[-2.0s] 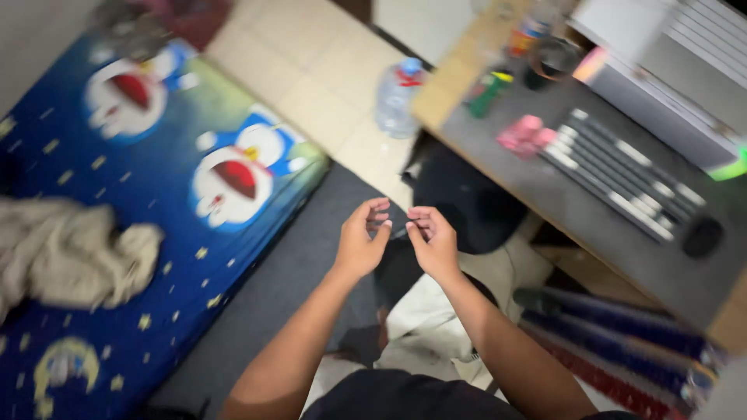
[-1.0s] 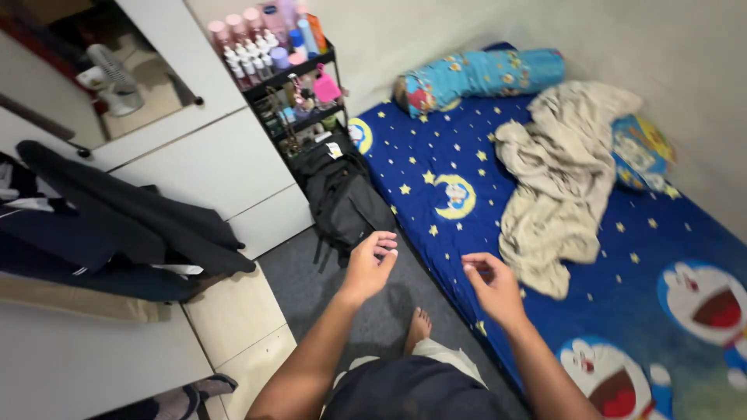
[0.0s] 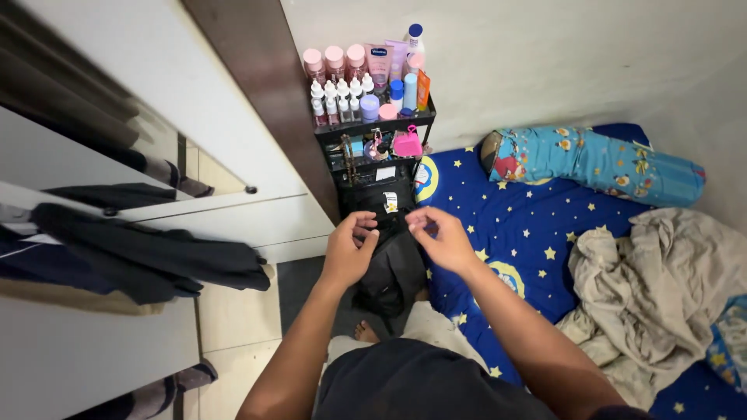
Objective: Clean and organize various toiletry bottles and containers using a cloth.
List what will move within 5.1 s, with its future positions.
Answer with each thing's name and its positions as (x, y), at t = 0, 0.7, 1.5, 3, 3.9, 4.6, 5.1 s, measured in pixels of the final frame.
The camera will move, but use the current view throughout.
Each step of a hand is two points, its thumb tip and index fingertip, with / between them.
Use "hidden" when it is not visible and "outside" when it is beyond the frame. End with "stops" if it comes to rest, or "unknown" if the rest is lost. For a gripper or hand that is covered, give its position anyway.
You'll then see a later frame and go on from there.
white dropper bottle with dark green label: (368, 85) (368, 85) (344, 56) (342, 81) (229, 353) outside outside
left hand: (376, 233)/(373, 216) (353, 203)/(350, 191) (348, 106)/(344, 94) (357, 111)/(352, 100) (264, 326)/(236, 311) outside outside
right hand: (412, 227)/(409, 220) (392, 79)/(396, 75) (353, 77)/(352, 66) (367, 96)/(364, 96) (256, 306)/(243, 304) outside outside

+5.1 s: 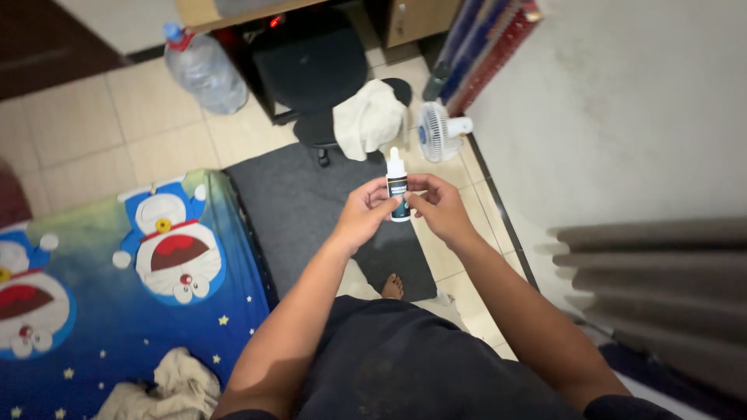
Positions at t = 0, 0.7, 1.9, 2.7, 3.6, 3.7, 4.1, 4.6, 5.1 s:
white dropper bottle with dark green label: (397, 189) (334, 105) outside outside outside outside outside outside outside
off-white cleaning cloth: (368, 118) (378, 141) (487, 4) (478, 23) (455, 53) (474, 30) outside outside outside
left hand: (397, 200)/(400, 183) (334, 113)/(335, 100) outside outside outside outside outside outside outside
right hand: (407, 197)/(405, 181) (381, 123)/(401, 111) outside outside outside outside outside outside outside

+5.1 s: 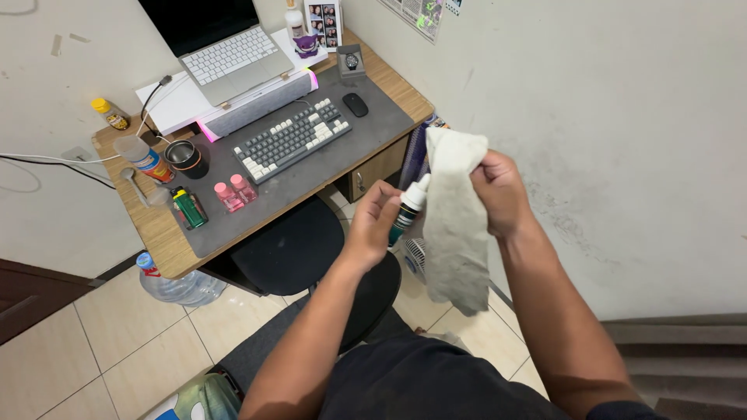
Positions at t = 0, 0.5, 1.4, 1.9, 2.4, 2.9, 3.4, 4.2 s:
white dropper bottle with dark green label: (407, 210) (381, 218) (310, 203) (337, 210) (345, 217) (322, 205) (326, 213) (343, 250)
off-white cleaning cloth: (455, 216) (411, 195) (354, 235) (356, 258) (361, 272) (348, 210) (355, 252) (394, 313)
left hand: (397, 199)/(404, 202) (395, 220)/(386, 199) (302, 206)/(310, 187) (331, 215)/(326, 196) (357, 229)/(333, 202) (321, 208)/(337, 197) (306, 209)/(329, 192) (326, 246)/(341, 232)
right hand: (460, 170)/(447, 156) (416, 196)/(407, 179) (356, 217)/(353, 193) (362, 223)/(352, 218) (370, 222)/(361, 219) (352, 234)/(344, 218) (364, 236)/(360, 222) (407, 313)/(388, 293)

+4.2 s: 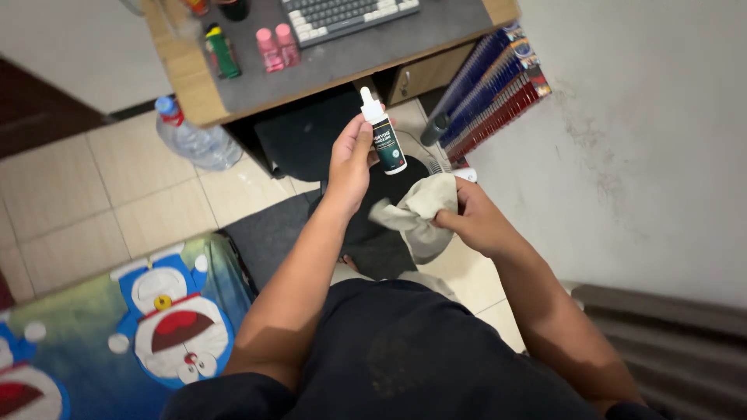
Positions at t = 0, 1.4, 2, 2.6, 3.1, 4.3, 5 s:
white dropper bottle with dark green label: (383, 133) (340, 144) (328, 48) (307, 33) (307, 40) hidden hidden
off-white cleaning cloth: (420, 213) (335, 178) (329, 129) (344, 113) (336, 114) (379, 189) (337, 184)
left hand: (365, 123)/(384, 112) (334, 131)/(336, 123) (328, 93)/(326, 98) (340, 88)/(334, 94) (331, 99)/(323, 95) (315, 194)/(314, 192) (354, 206)/(344, 191)
right hand: (435, 217)/(419, 191) (345, 146)/(338, 122) (331, 55)/(332, 30) (308, 44)/(307, 25) (328, 61)/(329, 49) (423, 164)/(403, 157) (387, 191)/(371, 176)

